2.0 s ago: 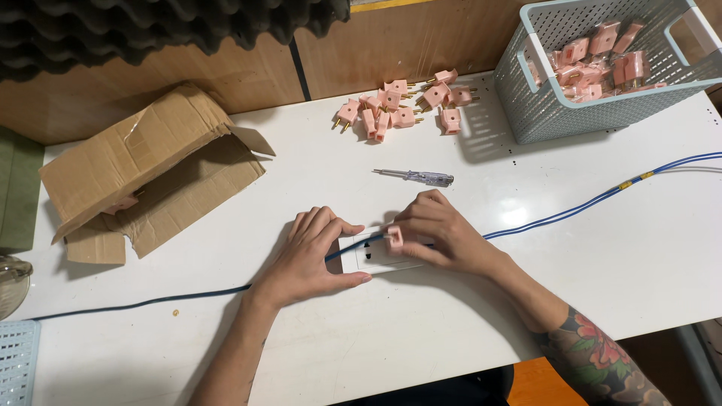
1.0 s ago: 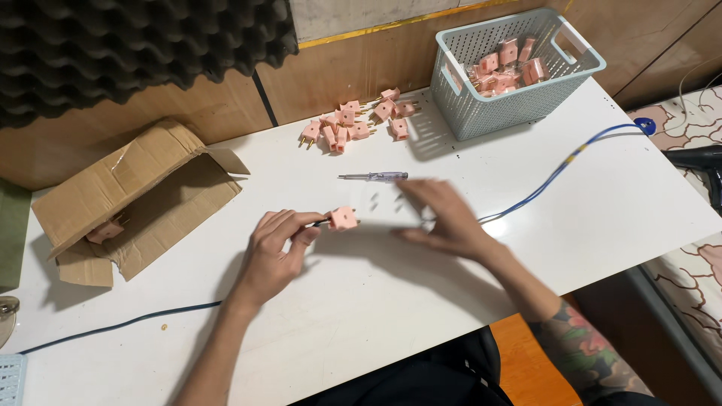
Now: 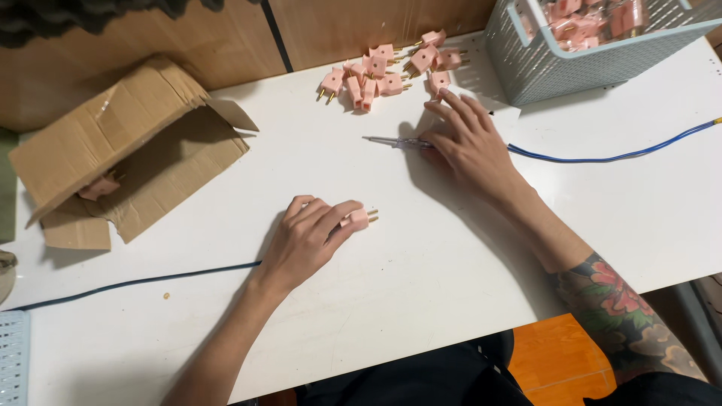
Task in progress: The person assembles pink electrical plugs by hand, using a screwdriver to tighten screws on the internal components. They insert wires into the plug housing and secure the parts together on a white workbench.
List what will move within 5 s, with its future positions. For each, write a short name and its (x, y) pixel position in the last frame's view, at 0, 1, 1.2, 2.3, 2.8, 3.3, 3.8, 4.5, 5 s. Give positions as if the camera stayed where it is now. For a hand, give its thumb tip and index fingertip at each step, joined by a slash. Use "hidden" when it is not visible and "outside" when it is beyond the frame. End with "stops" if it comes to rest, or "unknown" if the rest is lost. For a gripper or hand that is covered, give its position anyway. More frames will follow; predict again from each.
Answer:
clear-handled screwdriver: (404, 142) (379, 213) (380, 217) hidden (353, 215) (352, 217) (364, 209) (369, 218) (372, 219)
left hand: (357, 224)/(360, 204) (366, 225)/(354, 210) (364, 225)/(356, 207) (362, 223)/(350, 211) (365, 227)/(350, 213) (367, 234)/(353, 227) (372, 229)/(361, 212) (366, 226)/(369, 218) (370, 242)/(359, 228)
right hand: (424, 148)/(427, 136) (384, 221)/(385, 205) (381, 226)/(381, 210) (360, 211)/(335, 215) (380, 203)/(350, 201) (364, 221)/(347, 206) (379, 211)/(363, 194) (369, 230)/(355, 209) (370, 222)/(356, 198)

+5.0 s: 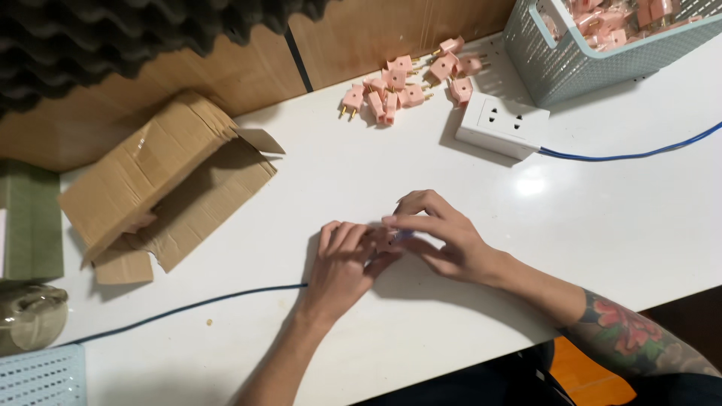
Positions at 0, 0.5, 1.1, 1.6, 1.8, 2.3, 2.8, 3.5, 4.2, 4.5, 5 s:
clear-handled screwdriver: (403, 238) (434, 188) (453, 172) (421, 222) (410, 215) (390, 189) (437, 211) (354, 293) (424, 258) (409, 219) (449, 160)
pink two-pin plug body: (384, 239) (381, 237) (335, 202) (322, 208) (328, 209) (324, 205) (372, 229) (378, 231) (365, 224) (350, 207) (386, 235)
pink plug cover: hidden hidden hidden hidden hidden hidden hidden hidden (372, 245) (368, 240) (420, 179)
small metal screw: hidden hidden (375, 225) (375, 225) (375, 225) (355, 195) stops
tiny metal nut: hidden hidden (385, 239) (385, 239) (380, 234) (358, 196) stops
left hand: (398, 256)/(386, 243) (377, 239)/(382, 233) (335, 213)/(326, 188) (337, 219)/(306, 199) (341, 221)/(313, 203) (336, 215)/(313, 198) (377, 237)/(370, 219) (379, 241)/(376, 218) (374, 235)/(364, 211) (349, 221)/(343, 212) (385, 247)/(371, 247)
right hand: (400, 240)/(386, 218) (425, 194)/(417, 167) (434, 181)/(433, 164) (432, 222)/(425, 211) (421, 218)/(415, 204) (401, 192)/(399, 180) (429, 229)/(424, 213) (350, 296)/(347, 300) (464, 287)/(426, 273) (398, 232)/(399, 210) (440, 163)/(448, 144)

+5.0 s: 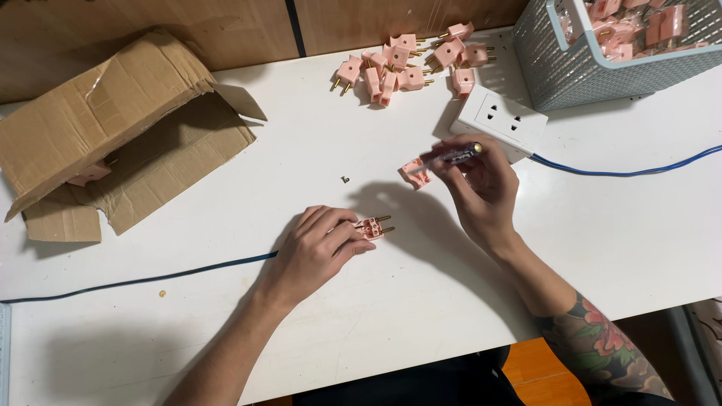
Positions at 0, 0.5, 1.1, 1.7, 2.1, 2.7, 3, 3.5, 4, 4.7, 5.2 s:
clear-handled screwdriver: (448, 158) (393, 216) (385, 228) (386, 226) (386, 228) (387, 227) (386, 227) (427, 198) (408, 205) (398, 215) (389, 220)
small pink cord clamp: hidden hidden hidden hidden hidden hidden hidden (341, 196) (328, 182) stops
left hand: (368, 240)/(355, 239) (380, 239)/(366, 229) (378, 240)/(369, 226) (380, 241)/(375, 226) (381, 242)/(373, 229) (379, 243)/(375, 224) (377, 243)/(375, 226) (351, 210)/(340, 188) (374, 240)/(366, 206) (381, 242)/(370, 224) (381, 245)/(371, 225)
right hand: (438, 160)/(449, 142) (392, 222)/(395, 186) (393, 233)/(381, 213) (397, 229)/(387, 206) (394, 235)/(386, 219) (397, 234)/(377, 212) (389, 241)/(376, 211) (440, 207)/(442, 172) (414, 210)/(423, 174) (401, 223)/(401, 190) (398, 226)/(387, 204)

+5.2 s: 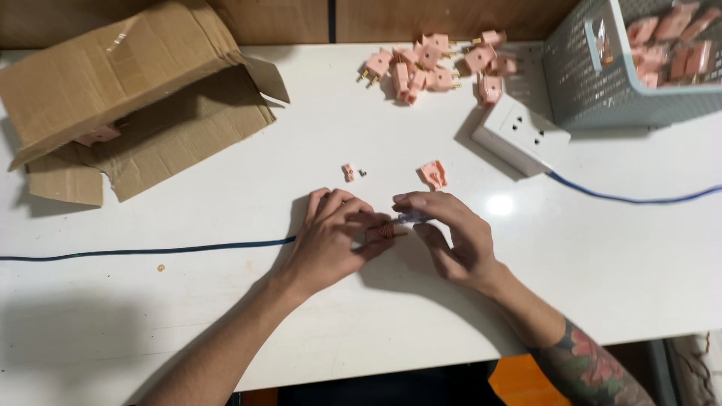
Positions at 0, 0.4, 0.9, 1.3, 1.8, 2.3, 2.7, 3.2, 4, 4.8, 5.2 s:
right hand: (418, 225)/(413, 201) (412, 226)/(413, 198) (411, 231)/(410, 203) (414, 232)/(410, 203) (412, 229)/(413, 204) (415, 225)/(410, 206) (414, 227)/(409, 211) (414, 228)/(410, 210) (425, 217)/(423, 195) (414, 229)/(407, 210) (407, 235)/(406, 211)

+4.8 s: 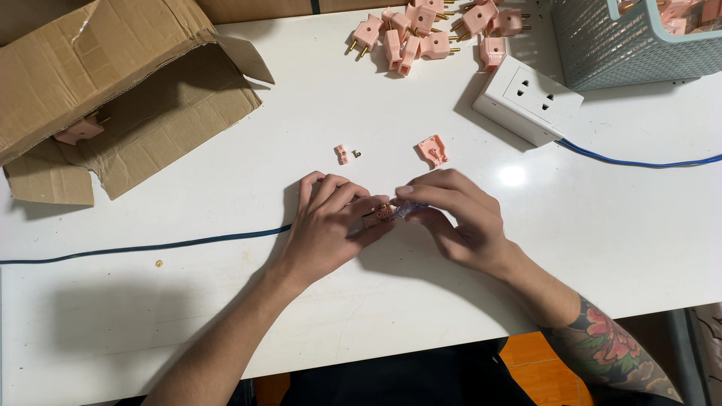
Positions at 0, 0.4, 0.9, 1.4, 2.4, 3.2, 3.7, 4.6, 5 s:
clear-handled screwdriver: (406, 209) (407, 209) (407, 207) (407, 211) (409, 216) (406, 213) (407, 218) (493, 115) (469, 143)
left hand: (393, 224)/(387, 201) (392, 224)/(388, 199) (390, 228)/(385, 188) (389, 226)/(383, 187) (389, 227)/(383, 186) (389, 227)/(385, 187) (391, 226)/(384, 185) (394, 234)/(377, 182) (369, 214)/(380, 189)
right hand: (411, 210)/(401, 191) (404, 217)/(401, 193) (407, 221)/(404, 186) (406, 225)/(400, 192) (411, 225)/(398, 205) (414, 222)/(398, 201) (407, 234)/(400, 206) (515, 138)/(529, 142) (482, 160)/(490, 135)

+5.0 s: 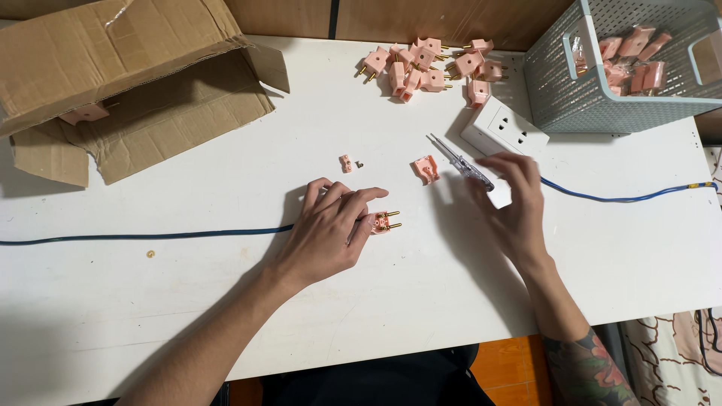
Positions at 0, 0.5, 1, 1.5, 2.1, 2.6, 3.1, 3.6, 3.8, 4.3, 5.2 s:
right hand: (471, 179)/(479, 158) (381, 238)/(382, 213) (383, 239)/(388, 216) (384, 232)/(387, 206) (386, 233)/(389, 207) (398, 221)/(397, 215) (403, 213)/(399, 208) (406, 207)/(407, 197) (398, 215)/(401, 197) (387, 220)/(387, 209) (386, 218)/(387, 206)

